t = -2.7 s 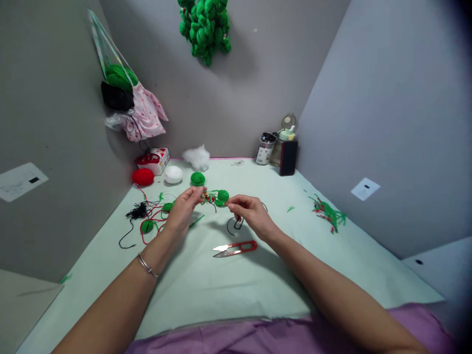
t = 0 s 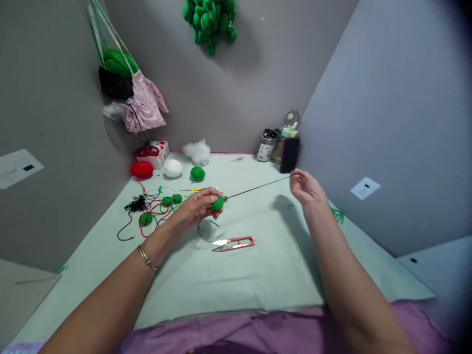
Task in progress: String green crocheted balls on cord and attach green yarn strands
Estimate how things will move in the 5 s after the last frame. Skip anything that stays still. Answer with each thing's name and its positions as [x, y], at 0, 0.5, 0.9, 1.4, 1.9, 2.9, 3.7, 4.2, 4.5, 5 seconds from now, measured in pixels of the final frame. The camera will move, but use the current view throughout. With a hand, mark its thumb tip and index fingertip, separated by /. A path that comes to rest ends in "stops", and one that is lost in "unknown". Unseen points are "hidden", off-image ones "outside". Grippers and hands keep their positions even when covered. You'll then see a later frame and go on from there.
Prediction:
green crocheted ball: [218, 205] [222, 205] [218, 204] [227, 203] [223, 199] [224, 203] [227, 203] [228, 205] [230, 205] [220, 194]
black cord threaded on a needle: [258, 187] [217, 226] [245, 191] [239, 215] [239, 213] hidden [246, 216] [243, 213] [244, 214] [228, 223]
left hand: [220, 198]/[223, 199] [224, 197]/[226, 199] [221, 194]/[224, 200] [225, 204]/[232, 198] [226, 203]/[222, 196] [231, 207]/[223, 203] [229, 205]/[231, 199] [230, 206]/[227, 203] [230, 207]/[231, 200] [221, 194]/[219, 189]
right hand: [299, 162]/[301, 174] [234, 197]/[226, 205] [261, 188]/[258, 193] [238, 194]/[232, 204] [235, 198]/[233, 206] [231, 201]/[232, 206] [237, 192]/[233, 200] [240, 192]/[243, 199] [243, 190]/[239, 198] [229, 212]/[223, 214]

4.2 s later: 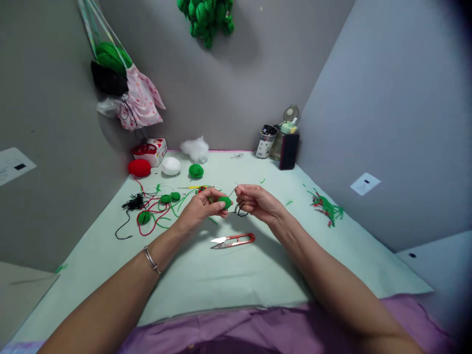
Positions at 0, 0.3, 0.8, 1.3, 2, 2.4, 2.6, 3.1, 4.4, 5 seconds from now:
green crocheted ball: [225, 203] [227, 202] [217, 192] [217, 190] [221, 195] [220, 194] [220, 194] [222, 195] [227, 206] [227, 203]
black cord threaded on a needle: [240, 210] [241, 211] [225, 220] [226, 219] [224, 220] [224, 220] [224, 220] [225, 220] [232, 220] [248, 232]
left hand: [227, 204]/[224, 200] [227, 205]/[228, 198] [217, 192]/[216, 187] [216, 191]/[216, 186] [221, 195]/[217, 192] [219, 195]/[215, 192] [220, 195]/[216, 192] [220, 196]/[216, 194] [229, 206]/[227, 203] [227, 198]/[229, 197]
right hand: [237, 189]/[240, 196] [240, 187]/[236, 195] [226, 210]/[220, 211] [227, 200]/[227, 205] [225, 199]/[226, 205] [225, 200]/[226, 206] [225, 200]/[226, 207] [224, 198]/[227, 204] [233, 192]/[234, 195] [235, 186]/[235, 190]

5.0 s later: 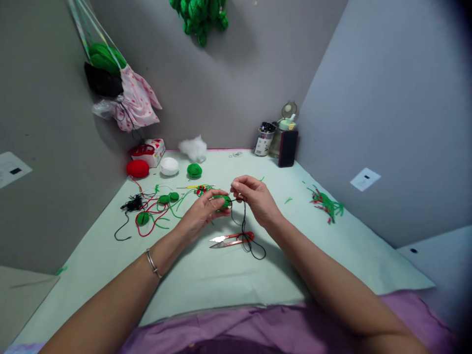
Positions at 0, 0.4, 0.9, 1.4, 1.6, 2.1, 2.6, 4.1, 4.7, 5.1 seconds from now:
green crocheted ball: [225, 202] [225, 202] [217, 209] [214, 200] [215, 200] [214, 201] [215, 202] [214, 193] stops
black cord threaded on a needle: [246, 231] [245, 237] [262, 188] [229, 216] [236, 219] [233, 217] [231, 223] [228, 209] stops
left hand: [224, 197]/[226, 196] [229, 202]/[225, 202] [220, 204]/[222, 207] [216, 193]/[217, 202] [216, 193]/[217, 202] [216, 192]/[216, 202] [217, 193]/[215, 202] [217, 199]/[216, 188] stops
right hand: [232, 185]/[233, 189] [236, 182]/[238, 185] [296, 156]/[306, 164] [226, 194]/[219, 202] [226, 199]/[225, 210] [240, 187]/[237, 190] [225, 198]/[226, 203] [224, 200]/[224, 206] stops

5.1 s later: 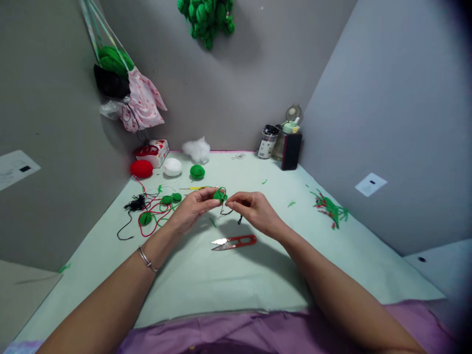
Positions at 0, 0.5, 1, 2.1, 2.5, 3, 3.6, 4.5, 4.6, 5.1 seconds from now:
black cord threaded on a needle: [232, 212] [235, 214] [228, 221] [259, 204] [236, 212] [236, 213] [235, 213] [234, 214] [234, 214] [229, 216]
left hand: [220, 201]/[221, 191] [221, 201]/[223, 192] [228, 210]/[229, 201] [216, 201]/[218, 196] [218, 203]/[220, 194] [219, 205]/[221, 195] [221, 204]/[222, 196] [224, 206]/[224, 198] [226, 206]/[224, 199] [224, 204]/[217, 199]
right hand: [228, 203]/[227, 210] [226, 202]/[232, 207] [230, 204]/[229, 207] [286, 163]/[286, 164] [236, 198]/[231, 203] [237, 198]/[233, 205] [233, 201]/[229, 204] [228, 202]/[230, 204] [230, 202]/[228, 202] [236, 199]/[229, 203]

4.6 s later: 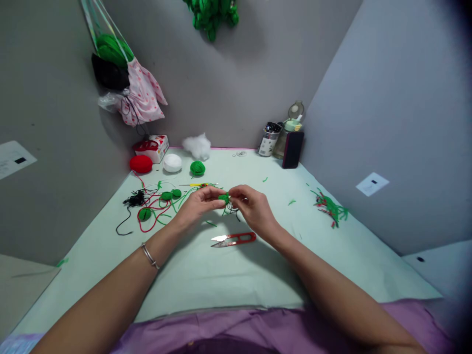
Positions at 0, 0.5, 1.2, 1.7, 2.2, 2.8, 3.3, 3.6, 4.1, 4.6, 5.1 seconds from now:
green crocheted ball: [223, 199] [217, 197] [206, 184] [220, 193] [217, 188] [213, 187] [214, 184] [213, 182] [218, 185] stops
black cord threaded on a needle: [235, 211] [230, 213] [256, 200] [225, 216] [224, 211] [224, 216] stops
left hand: [226, 203]/[225, 195] [224, 201]/[218, 196] [209, 188]/[201, 181] [221, 194]/[222, 180] [218, 197]/[223, 177] [216, 192]/[218, 181] [214, 186]/[215, 177] [214, 187]/[215, 176] [216, 190]/[216, 182] stops
right hand: [231, 199]/[229, 199] [238, 195]/[230, 200] [307, 157]/[309, 157] [232, 193]/[237, 196] [231, 190]/[227, 197] [225, 196]/[223, 204] [220, 205]/[216, 211] [227, 198]/[222, 200] stops

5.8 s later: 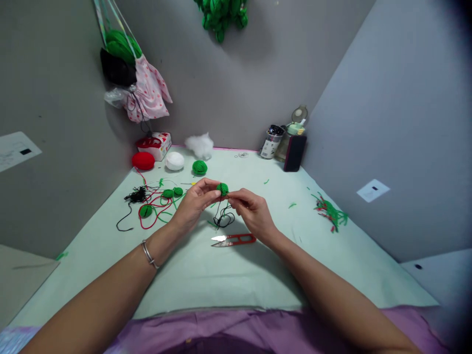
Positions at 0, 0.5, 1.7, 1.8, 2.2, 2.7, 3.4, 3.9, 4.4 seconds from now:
green crocheted ball: [223, 190] [223, 192] [211, 198] [214, 200] [220, 197] [221, 198] [213, 187] [218, 191] [218, 192]
black cord threaded on a needle: [224, 217] [222, 218] [291, 187] [291, 191] [239, 216] [235, 220] [238, 217] [231, 212] [230, 212]
left hand: [222, 192]/[218, 187] [224, 194]/[219, 190] [212, 204]/[212, 196] [213, 205]/[215, 198] [220, 197]/[222, 195] [225, 199]/[227, 195] [212, 184]/[214, 180] [219, 193]/[220, 186] [221, 196]/[218, 187]
right hand: [231, 200]/[225, 200] [226, 200]/[229, 203] [373, 166]/[378, 174] [367, 161]/[369, 170] [240, 187]/[237, 193] [232, 197]/[229, 204] [244, 195]/[241, 197] [235, 199]/[232, 203] [233, 202]/[229, 205]

